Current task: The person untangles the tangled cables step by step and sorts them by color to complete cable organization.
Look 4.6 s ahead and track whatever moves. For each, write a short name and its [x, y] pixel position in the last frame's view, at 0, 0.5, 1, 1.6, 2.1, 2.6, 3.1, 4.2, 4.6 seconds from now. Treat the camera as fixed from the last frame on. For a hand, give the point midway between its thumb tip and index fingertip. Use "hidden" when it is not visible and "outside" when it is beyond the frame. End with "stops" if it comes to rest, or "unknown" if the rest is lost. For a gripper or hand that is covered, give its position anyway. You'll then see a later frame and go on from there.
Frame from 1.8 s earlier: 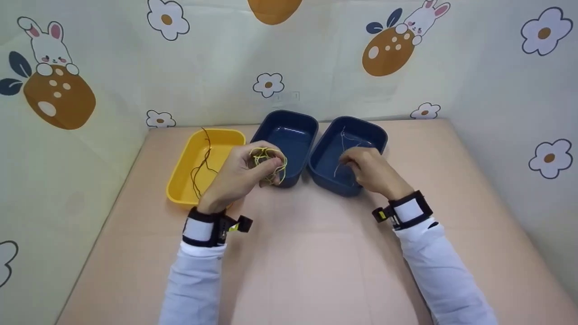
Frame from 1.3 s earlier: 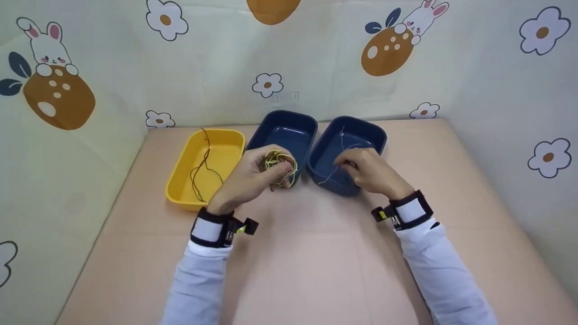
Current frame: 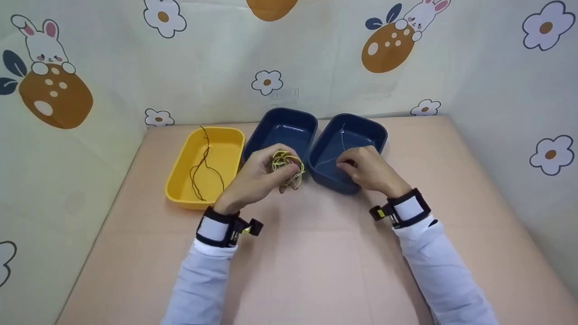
tangled yellow and white cable bundle: [287, 168] [297, 168] [295, 162] [275, 152] [266, 151] [263, 150] [267, 150] [265, 143] [272, 143]
thin white cable: hidden hidden [315, 174] [320, 151] [323, 141] [326, 139] [329, 138] [324, 147] [327, 152]
left hand: [295, 168] [302, 167] [302, 162] [283, 157] [277, 156] [274, 155] [271, 151] [268, 141] [276, 144]
right hand: [333, 168] [315, 173] [319, 175] [366, 134] [385, 119] [394, 115] [400, 114] [365, 119] [365, 117]

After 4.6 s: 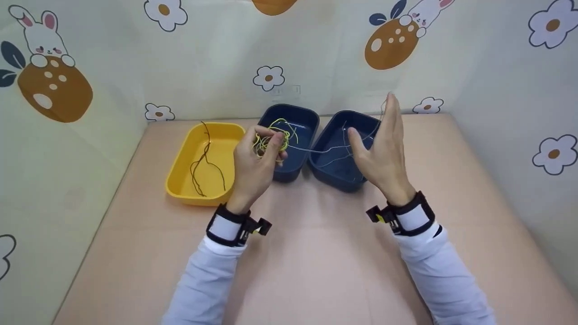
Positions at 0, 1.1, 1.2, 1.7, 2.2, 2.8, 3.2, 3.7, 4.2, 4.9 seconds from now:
tangled yellow and white cable bundle: [274, 139] [276, 140] [263, 136] [247, 131] [259, 138] [286, 152] [293, 160] [279, 158] [259, 144] [219, 134]
thin white cable: [329, 149] [307, 159] [312, 163] [348, 127] [342, 153] [339, 169] stops
thin yellow cable: hidden hidden hidden hidden hidden hidden [306, 140] [313, 149] [308, 144] [321, 137]
left hand: [277, 140] [275, 137] [265, 133] [250, 127] [265, 134] [292, 151] [301, 159] [291, 161] [269, 144] [228, 126]
right hand: [367, 114] [306, 171] [310, 169] [343, 135] [340, 162] [322, 151] [311, 153] [326, 151] [350, 138] [368, 126]

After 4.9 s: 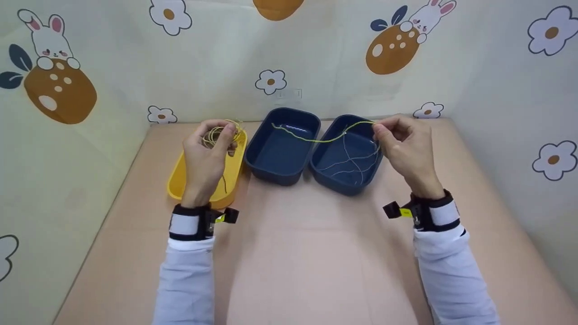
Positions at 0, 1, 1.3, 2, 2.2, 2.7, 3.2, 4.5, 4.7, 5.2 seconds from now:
tangled yellow and white cable bundle: [221, 136] [238, 140] [247, 142] [288, 161] [282, 159] [269, 152] [260, 144] [229, 133] stops
thin yellow cable: [325, 141] [274, 156] stops
thin yellow cable: hidden hidden hidden [308, 159] [303, 162] [303, 153] [300, 150] [331, 124] [317, 133] [287, 135]
left hand: [230, 129] [247, 134] [256, 136] [296, 158] [294, 155] [279, 146] [263, 136] [230, 126] stops
right hand: [369, 130] [288, 151] [288, 149] [308, 159] [314, 155] [337, 139] [336, 139] [369, 121] [347, 123] [285, 142]

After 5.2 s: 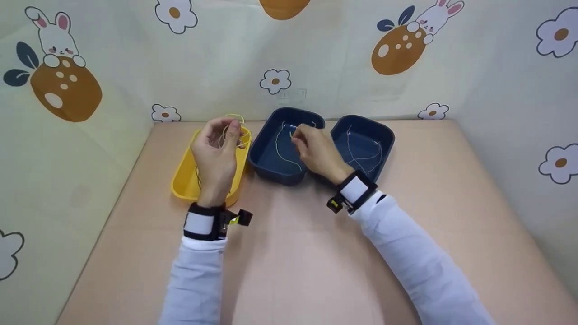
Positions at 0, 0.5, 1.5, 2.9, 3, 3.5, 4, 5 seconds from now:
tangled yellow and white cable bundle: [232, 132] [253, 137] [296, 159] [296, 170] [296, 170] [287, 161] [285, 170] [285, 174]
thin yellow cable: [292, 135] [287, 159] [300, 142] stops
thin white cable: hidden hidden [314, 157] [319, 164] [319, 164] [312, 160] [322, 148] [341, 121]
left hand: [234, 124] [253, 128] [301, 153] [308, 169] [308, 169] [289, 152] [292, 161] [290, 167]
right hand: [290, 142] [280, 153] [318, 156] [327, 143] [324, 148] [323, 156] [353, 133] [399, 114]

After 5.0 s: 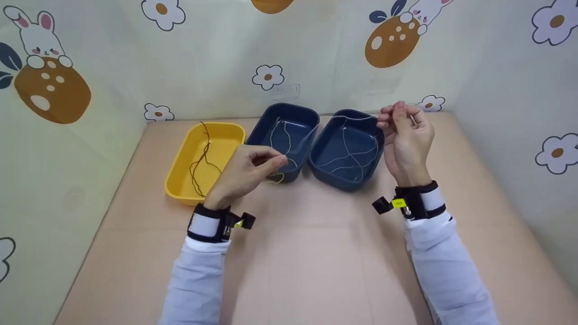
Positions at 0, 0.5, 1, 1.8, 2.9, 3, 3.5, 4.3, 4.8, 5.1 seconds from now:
tangled yellow and white cable bundle: [278, 172] [279, 152] [283, 151] [293, 157] [303, 169] [303, 169] [279, 155] [269, 144] [251, 131] [249, 132]
thin white cable: [334, 116] [369, 131] [345, 159] [332, 166] hidden hidden hidden [346, 171] stops
thin yellow cable: hidden hidden hidden hidden [313, 164] [315, 162] [315, 150] [324, 135] [329, 128] [330, 123]
left hand: [283, 164] [271, 145] [276, 147] [284, 155] [300, 163] [301, 163] [274, 142] [257, 141] [234, 130] [231, 129]
right hand: [392, 108] [375, 115] [349, 159] [332, 168] [310, 159] [310, 161] [328, 145] [350, 126] [362, 121] [362, 119]

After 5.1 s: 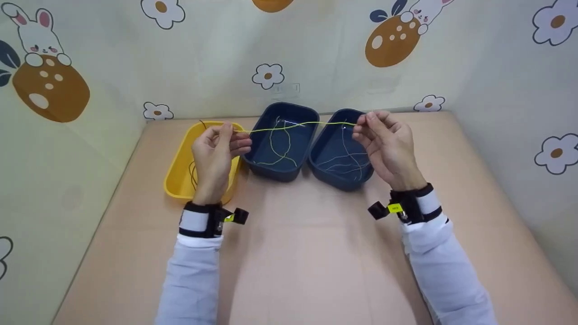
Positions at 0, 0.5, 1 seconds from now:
tangled yellow and white cable bundle: [249, 132] [230, 127] [225, 130]
thin yellow cable: [331, 123] [310, 121] [295, 130]
right hand: [362, 119] [327, 130] [296, 139]

